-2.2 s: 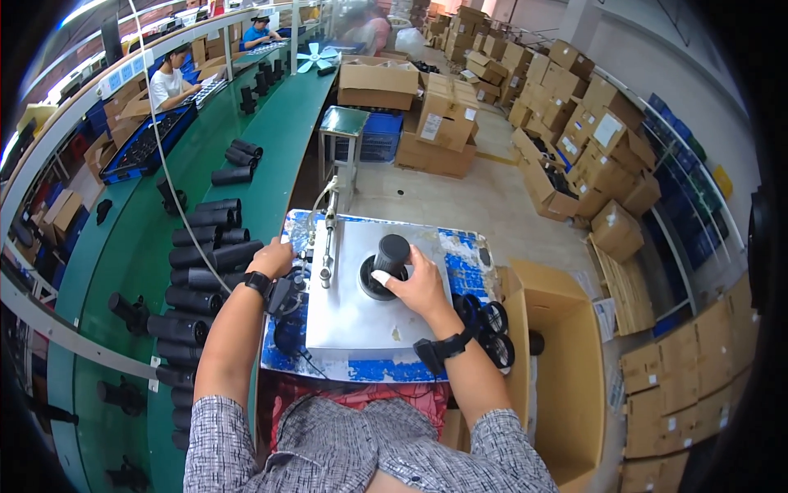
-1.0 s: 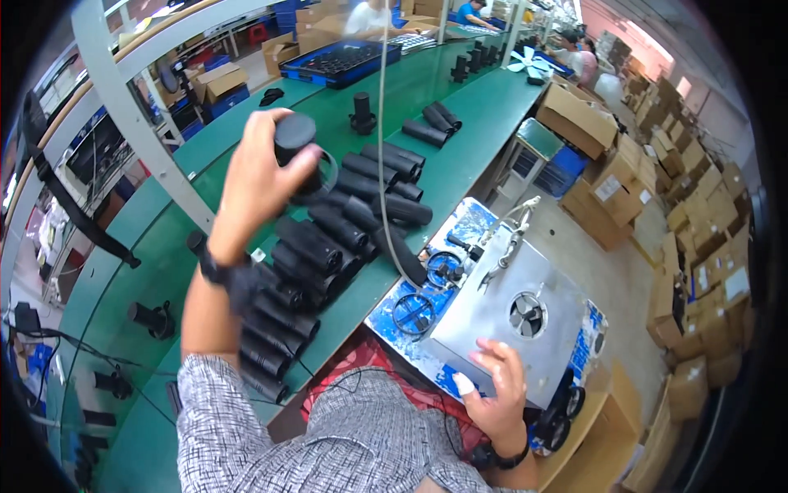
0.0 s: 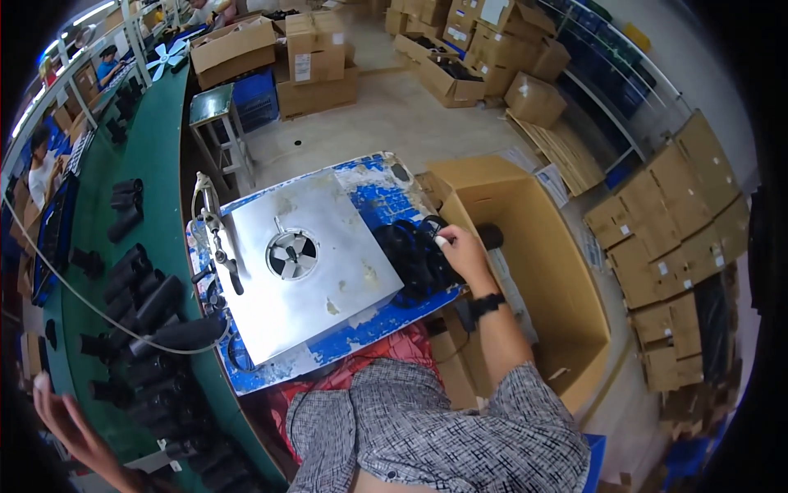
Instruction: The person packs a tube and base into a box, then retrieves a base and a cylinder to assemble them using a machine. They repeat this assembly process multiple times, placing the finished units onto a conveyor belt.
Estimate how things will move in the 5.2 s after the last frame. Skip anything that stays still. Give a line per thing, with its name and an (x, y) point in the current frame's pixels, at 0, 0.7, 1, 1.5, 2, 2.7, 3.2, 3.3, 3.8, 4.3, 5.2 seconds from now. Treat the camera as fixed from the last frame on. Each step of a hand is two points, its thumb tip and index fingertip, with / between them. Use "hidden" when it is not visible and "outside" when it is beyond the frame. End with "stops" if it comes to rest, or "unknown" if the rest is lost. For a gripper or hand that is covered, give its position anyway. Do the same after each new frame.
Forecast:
black ring base: (435, 234) (321, 289) (291, 313) (287, 322) (292, 261) (291, 252) (288, 256) (290, 256) (288, 253) (295, 249) (304, 241)
left hand: (64, 397)/(46, 377) (339, 313)/(312, 281) (300, 319)/(291, 300) (295, 327)/(281, 309) (289, 264)/(272, 251) (264, 276)/(255, 261) (197, 273)/(197, 259) (197, 266)/(197, 253) (306, 286)/(298, 272) (311, 273)/(301, 264) (314, 272)/(300, 248)
right hand: (440, 242)/(441, 235) (333, 308)/(334, 301) (312, 299)/(302, 272) (307, 323)/(303, 286) (306, 262)/(313, 236) (305, 268)/(300, 219) (302, 283)/(289, 226) (303, 281)/(290, 224) (304, 255)/(291, 220) (309, 235)/(303, 214) (309, 227)/(311, 213)

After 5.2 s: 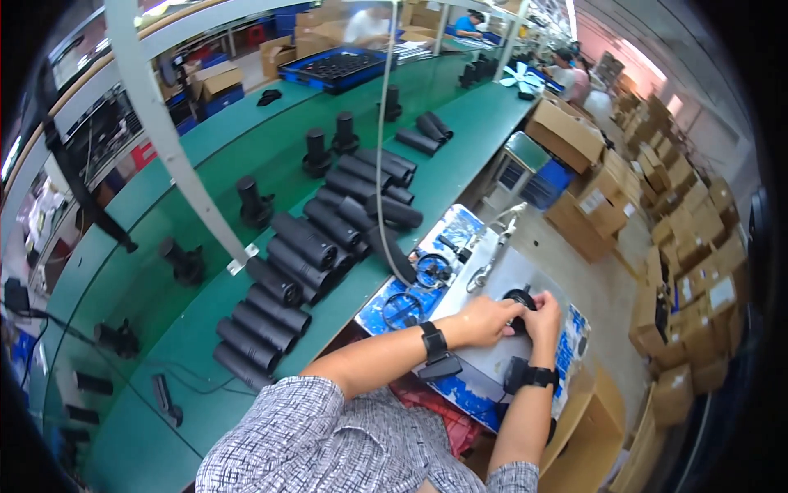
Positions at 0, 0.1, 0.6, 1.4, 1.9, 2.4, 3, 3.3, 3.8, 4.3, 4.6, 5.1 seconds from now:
black ring base: (518, 311) (519, 310) (515, 309) (515, 309) (515, 309) (515, 309) (515, 309) (515, 309) (511, 306) (461, 278) (301, 156) (353, 194)
black tube: (303, 239) (303, 239) (309, 241) (564, 319) (537, 297) (527, 300) (528, 299) (526, 299) (500, 348) (449, 321) (288, 140) (336, 179)
left hand: (508, 333)/(521, 313) (503, 333)/(519, 310) (309, 259)/(333, 235) (481, 352)/(492, 343) (472, 332)/(476, 326) (473, 311)/(477, 307) (445, 241)/(438, 234) (442, 244)/(440, 233) (476, 378)/(490, 368) (440, 362)/(444, 350) (277, 146)/(258, 116) (249, 172)/(237, 152)
right hand: (523, 307)/(532, 301) (525, 309)/(536, 302) (525, 350)/(534, 341) (579, 311)/(568, 295) (523, 302)/(550, 298) (514, 307)/(539, 291) (515, 310)/(536, 298) (513, 310)/(537, 297) (502, 352)/(522, 334) (453, 346)/(467, 337) (508, 374)/(522, 364) (557, 429)/(565, 423)

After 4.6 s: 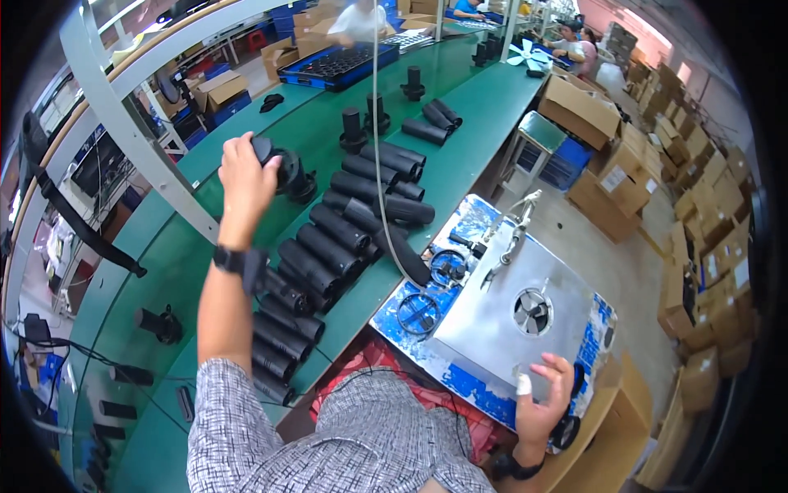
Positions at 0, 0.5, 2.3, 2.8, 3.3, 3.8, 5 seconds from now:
black ring base: (287, 171) (340, 207) stops
black tube: (271, 158) (369, 171) stops
black ring base: (565, 431) (563, 426) (517, 327) (529, 301) stops
left hand: (273, 158)/(249, 132) (258, 182)/(243, 164) (513, 329)/(513, 303) (527, 304)/(526, 282) (519, 305)/(518, 285) (448, 250)/(458, 237) (522, 322)/(532, 311)
right hand: (523, 382)/(537, 372) (577, 433)/(586, 427) (527, 339)/(558, 319) (538, 314)/(559, 297) (526, 321)/(552, 296) (511, 329)/(551, 290) (533, 308)/(546, 286)

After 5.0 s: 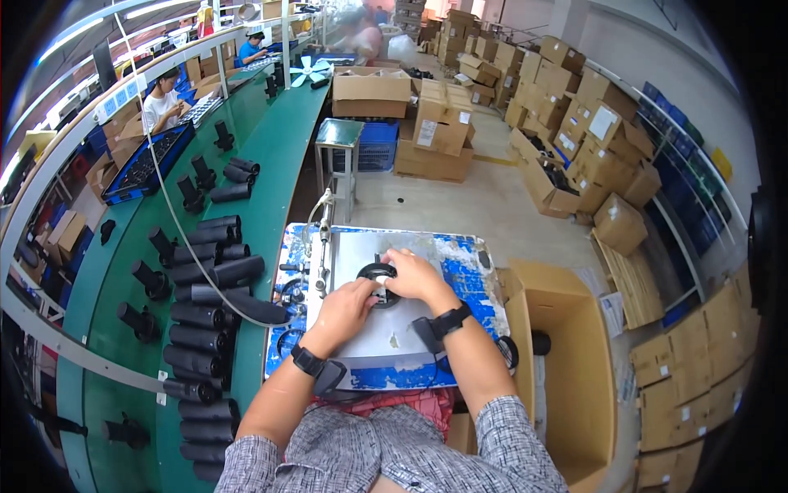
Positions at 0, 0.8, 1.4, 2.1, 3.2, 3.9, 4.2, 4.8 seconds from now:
black tube: (256, 308) (256, 308) (262, 312) (306, 382) (387, 260) (384, 268) stops
left hand: (377, 301)/(379, 287) (374, 301)/(378, 289) (252, 313)/(258, 308) (294, 402)/(295, 372) (362, 336)/(363, 333) (364, 337)/(364, 334) (363, 337)/(364, 334) (290, 269)/(287, 261)
right hand: (385, 283)/(386, 259) (395, 277)/(399, 267) (411, 314)/(415, 304) (330, 376)/(316, 329) (376, 275)/(397, 253) (381, 287)/(389, 253) (376, 285)/(395, 253) (378, 287)/(398, 259)

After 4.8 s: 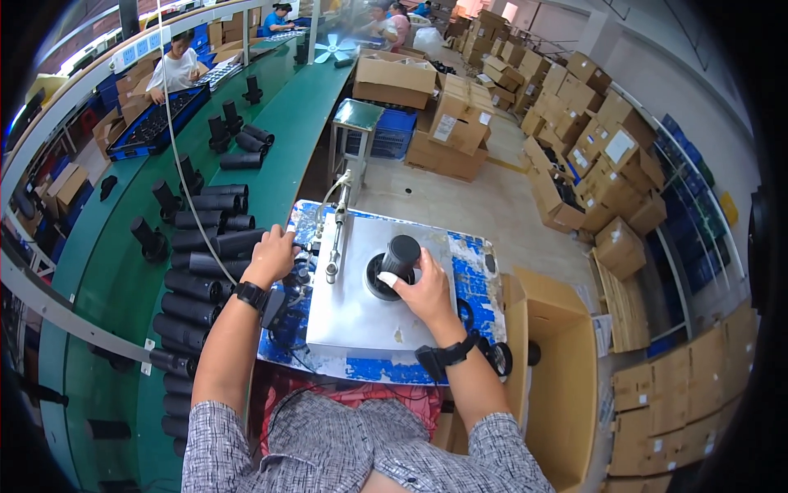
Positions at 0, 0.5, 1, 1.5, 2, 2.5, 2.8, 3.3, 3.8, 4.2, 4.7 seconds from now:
black ring base: (388, 276) (388, 276) (423, 225) (305, 306) (141, 270) (146, 261) (150, 252) (159, 237) stops
black tube: (399, 259) (398, 259) (465, 221) (312, 345) (127, 254) (132, 245) (137, 238) (148, 223) stops
black ring base: (500, 359) (500, 359) (500, 359) (500, 359) (500, 359) (503, 364) (497, 359) (408, 326) (371, 322) (386, 293) (387, 275)
left hand: (295, 247)/(292, 237) (297, 249)/(291, 240) (293, 298)/(290, 279) (328, 395)/(319, 385) (130, 251)/(115, 236) (129, 239)/(115, 228) (270, 341)/(273, 335) (405, 346)/(403, 318) (370, 330)/(362, 305) (377, 299)/(366, 280) (377, 269)/(366, 254)
right hand: (387, 277)/(410, 251) (383, 277)/(411, 251) (439, 239)/(467, 214) (318, 363)/(321, 352) (430, 354)/(440, 341) (515, 382)/(520, 369) (498, 378)/(501, 367) (393, 359)/(396, 349) (386, 329)/(392, 299) (390, 302)/(407, 278) (398, 281)/(410, 255)

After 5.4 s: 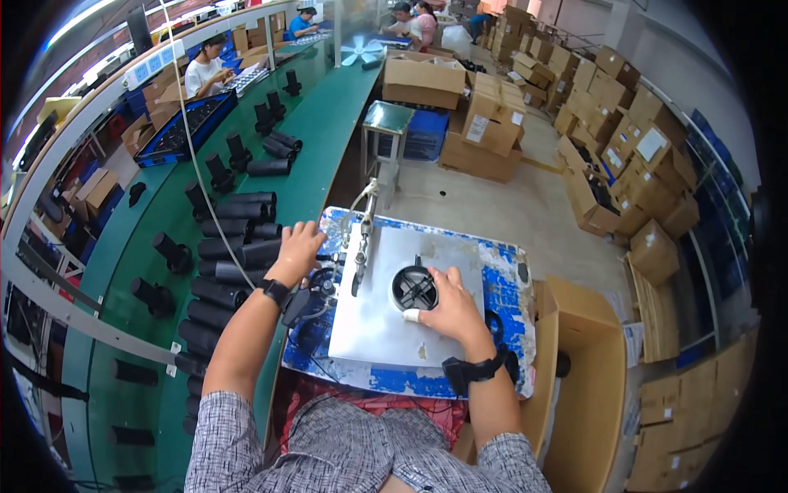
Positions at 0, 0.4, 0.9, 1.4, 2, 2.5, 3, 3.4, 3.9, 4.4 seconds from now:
black tube: hidden hidden hidden (137, 363) (136, 357) (124, 369) (392, 324) (440, 267) (427, 272) (421, 270)
left hand: (316, 259)/(323, 238) (350, 271)/(349, 259) (415, 311)/(417, 296) (415, 309)/(413, 298) (127, 358)/(113, 354) (118, 362)/(98, 349) (387, 352)/(365, 302) (367, 316)/(366, 309) (367, 319)/(368, 315) (366, 320)/(368, 316)
right hand: (411, 317)/(433, 270) (417, 308)/(435, 267) (428, 284)/(437, 268) (432, 278)/(437, 270) (484, 322)/(487, 315) (489, 336)/(495, 327) (372, 351)/(394, 305) (424, 279)/(443, 257) (410, 285)/(440, 262) (413, 289)/(436, 261)

